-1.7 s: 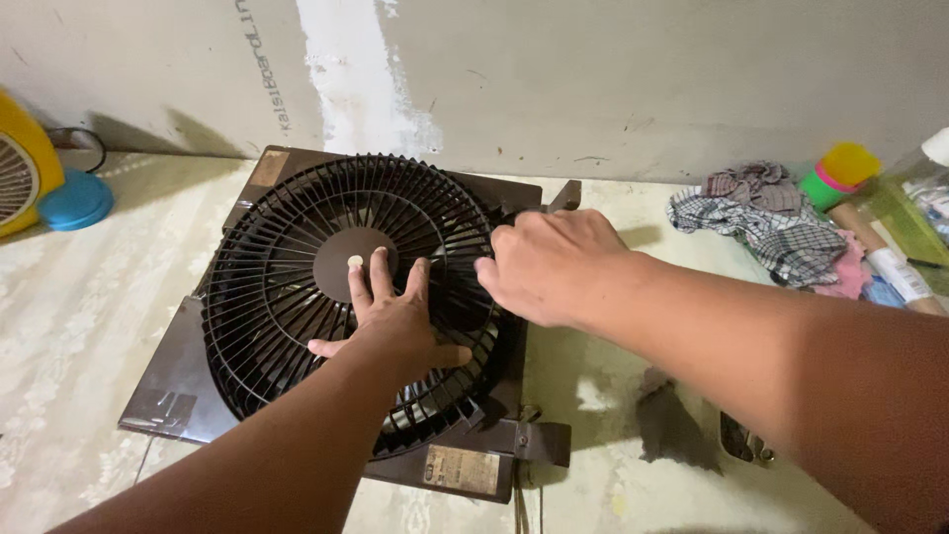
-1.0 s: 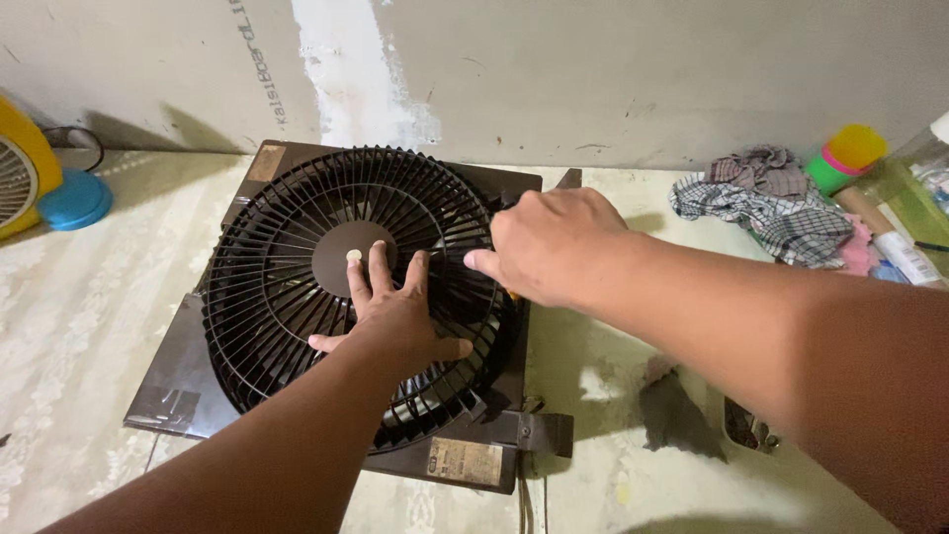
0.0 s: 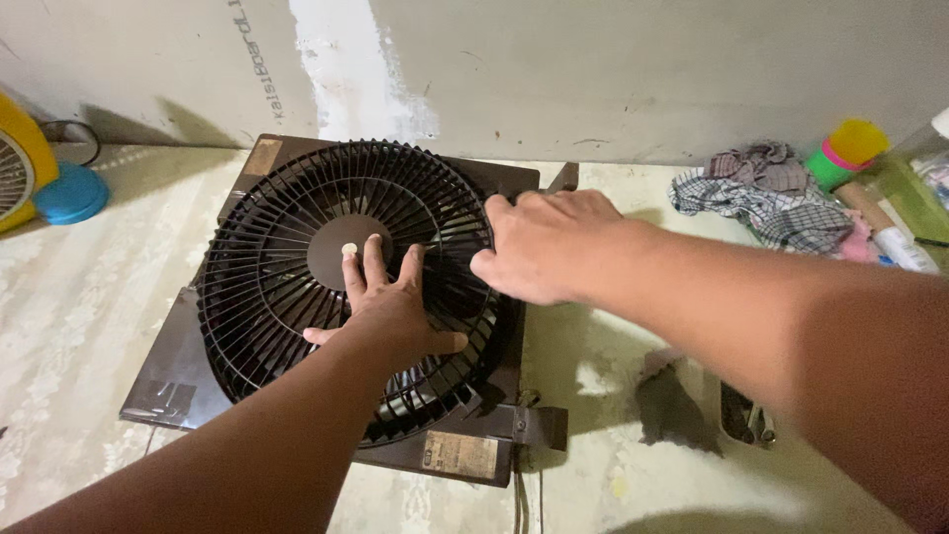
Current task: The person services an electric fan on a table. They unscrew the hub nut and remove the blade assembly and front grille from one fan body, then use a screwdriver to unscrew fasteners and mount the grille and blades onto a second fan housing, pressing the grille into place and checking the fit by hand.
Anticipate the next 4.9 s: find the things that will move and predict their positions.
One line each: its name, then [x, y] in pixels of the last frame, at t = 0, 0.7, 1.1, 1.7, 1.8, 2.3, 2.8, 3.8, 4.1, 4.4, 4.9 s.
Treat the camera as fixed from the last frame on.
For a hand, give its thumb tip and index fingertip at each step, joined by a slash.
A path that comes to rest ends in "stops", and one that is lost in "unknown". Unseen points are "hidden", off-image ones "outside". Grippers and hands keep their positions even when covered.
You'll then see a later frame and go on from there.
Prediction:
orange-handled screwdriver: hidden hidden [489, 255] [514, 288] [509, 261] [522, 259] [532, 266] [548, 272] [562, 250] [552, 233] [480, 224]
left hand: [469, 352]/[417, 243] [471, 349]/[418, 242] [471, 353]/[419, 243] [475, 352]/[423, 243] [474, 352]/[423, 243] [475, 353]/[423, 245] [479, 351]/[424, 243] [479, 346]/[426, 240] [480, 342]/[438, 244] [461, 363]/[439, 266] [435, 356]/[425, 274]
right hand: [480, 256]/[506, 223] [493, 263]/[523, 236] [480, 275]/[523, 249] [498, 263]/[531, 251] [522, 275]/[528, 259] [516, 267]/[544, 253] [532, 289]/[536, 264] [547, 293]/[558, 266] [555, 273]/[567, 240] [537, 252]/[555, 223] [473, 239]/[486, 208]

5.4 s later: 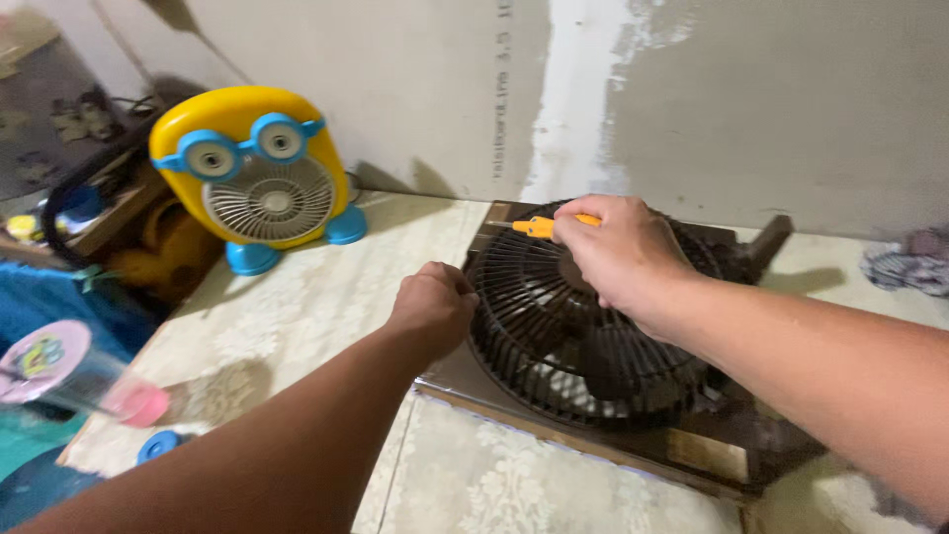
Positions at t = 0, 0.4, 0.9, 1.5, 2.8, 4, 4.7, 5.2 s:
orange-handled screwdriver: [541, 227] [477, 248] [447, 263] [416, 294] [444, 237] [414, 177] [501, 170] [539, 165]
small black screw: hidden hidden hidden [327, 386] hidden [325, 161] [390, 100] [440, 87]
left hand: [477, 297]/[467, 297] [403, 255]/[389, 297] [345, 314]/[341, 328] [329, 394]/[315, 380] [356, 255]/[350, 252] [341, 163]/[352, 168] [400, 118]/[410, 128] [412, 152]/[436, 155]
right hand: [563, 234]/[557, 231] [499, 254]/[490, 249] [471, 256]/[466, 269] [442, 284]/[440, 293] [476, 230]/[467, 239] [445, 166]/[441, 183] [526, 174]/[528, 183] [572, 174]/[572, 181]

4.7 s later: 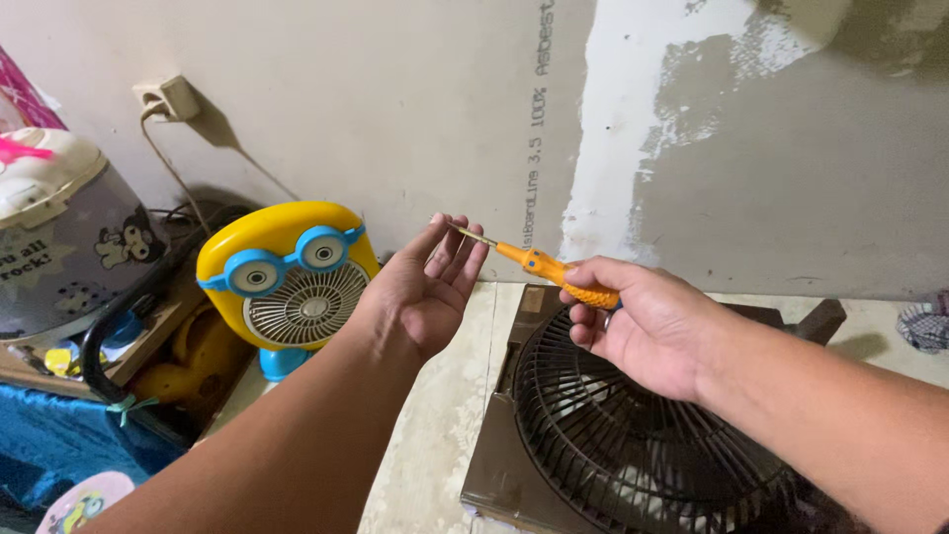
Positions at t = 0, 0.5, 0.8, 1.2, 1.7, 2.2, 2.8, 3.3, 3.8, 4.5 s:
orange-handled screwdriver: [543, 266] [578, 256] [590, 268] [588, 287] [602, 318] [592, 326] [577, 324] [563, 324] [547, 327] [541, 326]
small black screw: [448, 223] [479, 207] [497, 226] [502, 245] [515, 289] [512, 323] [507, 351] [521, 361] stops
left hand: [437, 219]/[447, 226] [447, 246]/[467, 246] [500, 325]/[502, 323] [568, 422]/[549, 363] [584, 483]/[547, 370] [583, 480]/[545, 369] [589, 492]/[562, 377] [596, 496]/[557, 376] [604, 498]/[563, 374] [606, 503]/[570, 381]
right hand: [570, 271]/[570, 276] [613, 266]/[612, 270] [624, 279]/[624, 281] [623, 298]/[626, 302] [629, 323]/[634, 328] [621, 329]/[619, 320] [594, 316]/[595, 314] [567, 322]/[574, 307] [552, 335]/[552, 312] [545, 338]/[543, 318]

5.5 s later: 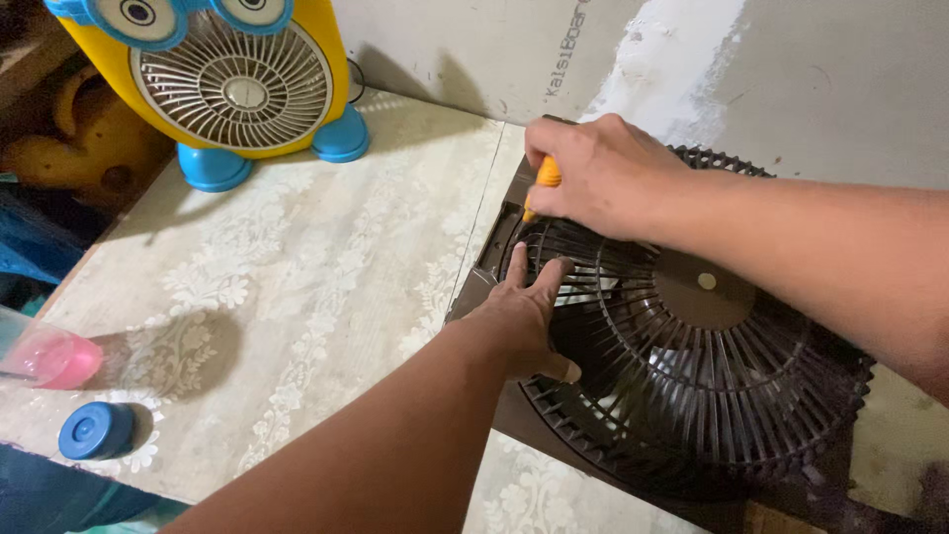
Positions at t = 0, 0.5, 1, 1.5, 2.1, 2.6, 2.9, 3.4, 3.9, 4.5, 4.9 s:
orange-handled screwdriver: [544, 181] [539, 202] [524, 208] [533, 181] [531, 193] [531, 193] [536, 190] [527, 176] [533, 168] [523, 201] [519, 180]
left hand: [575, 389]/[567, 264] [571, 391]/[566, 263] [561, 387]/[560, 263] [559, 392]/[555, 259] [555, 386]/[554, 269] [559, 391]/[554, 273] stops
right hand: [538, 202]/[548, 168] [531, 162]/[544, 160] [506, 182]/[540, 174] [514, 198]/[534, 165] [523, 157]/[531, 139] [523, 165]/[574, 162] [539, 153]/[559, 161] [532, 194]/[560, 162] [520, 189]/[547, 145] [511, 171]/[522, 162] [502, 194]/[549, 161]

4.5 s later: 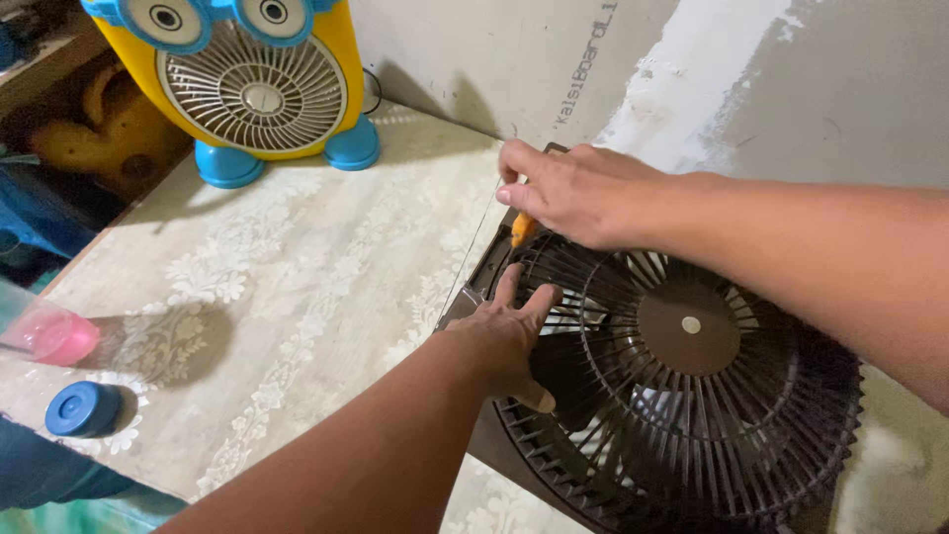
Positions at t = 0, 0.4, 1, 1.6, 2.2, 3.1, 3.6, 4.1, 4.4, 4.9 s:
orange-handled screwdriver: [523, 224] [522, 203] [538, 207] [522, 212] [509, 203] [518, 204] [516, 202] [541, 188] [566, 202] [657, 227]
left hand: [545, 420]/[551, 293] [545, 419]/[551, 299] [546, 423]/[553, 300] [546, 422]/[553, 295] [544, 420]/[552, 291] [547, 417]/[552, 296] [545, 417]/[554, 285] [537, 408]/[547, 284] [537, 402]/[544, 280] [530, 391]/[562, 311]
right hand: [514, 193]/[526, 185] [503, 215]/[554, 187] [529, 231]/[541, 197] [502, 215]/[553, 193] [499, 225]/[525, 185] [520, 231]/[533, 201] [514, 224]/[533, 197] [536, 211]/[552, 189] [586, 185]/[590, 192] [672, 260]/[674, 242]

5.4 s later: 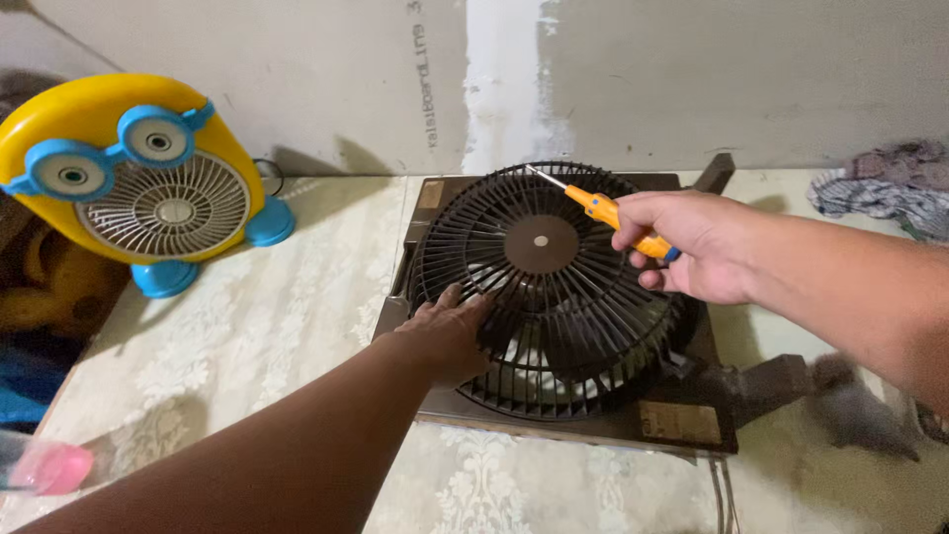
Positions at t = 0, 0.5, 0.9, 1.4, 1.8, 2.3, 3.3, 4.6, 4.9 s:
orange-handled screwdriver: [602, 208] [705, 218] [793, 264] outside outside outside [853, 383] hidden hidden
left hand: [489, 368]/[492, 293] [520, 267]/[510, 285] [596, 236]/[563, 269] [684, 294]/[689, 264] [833, 321]/[822, 319] [867, 308]/[853, 307] [776, 347]/[770, 346] [747, 221]/[727, 270] [652, 217]/[637, 249]
right hand: [615, 233]/[621, 227] [736, 231]/[714, 228] [828, 271]/[801, 273] outside outside outside [846, 414]/[856, 412] [843, 249]/[859, 337] [733, 258]/[740, 299]

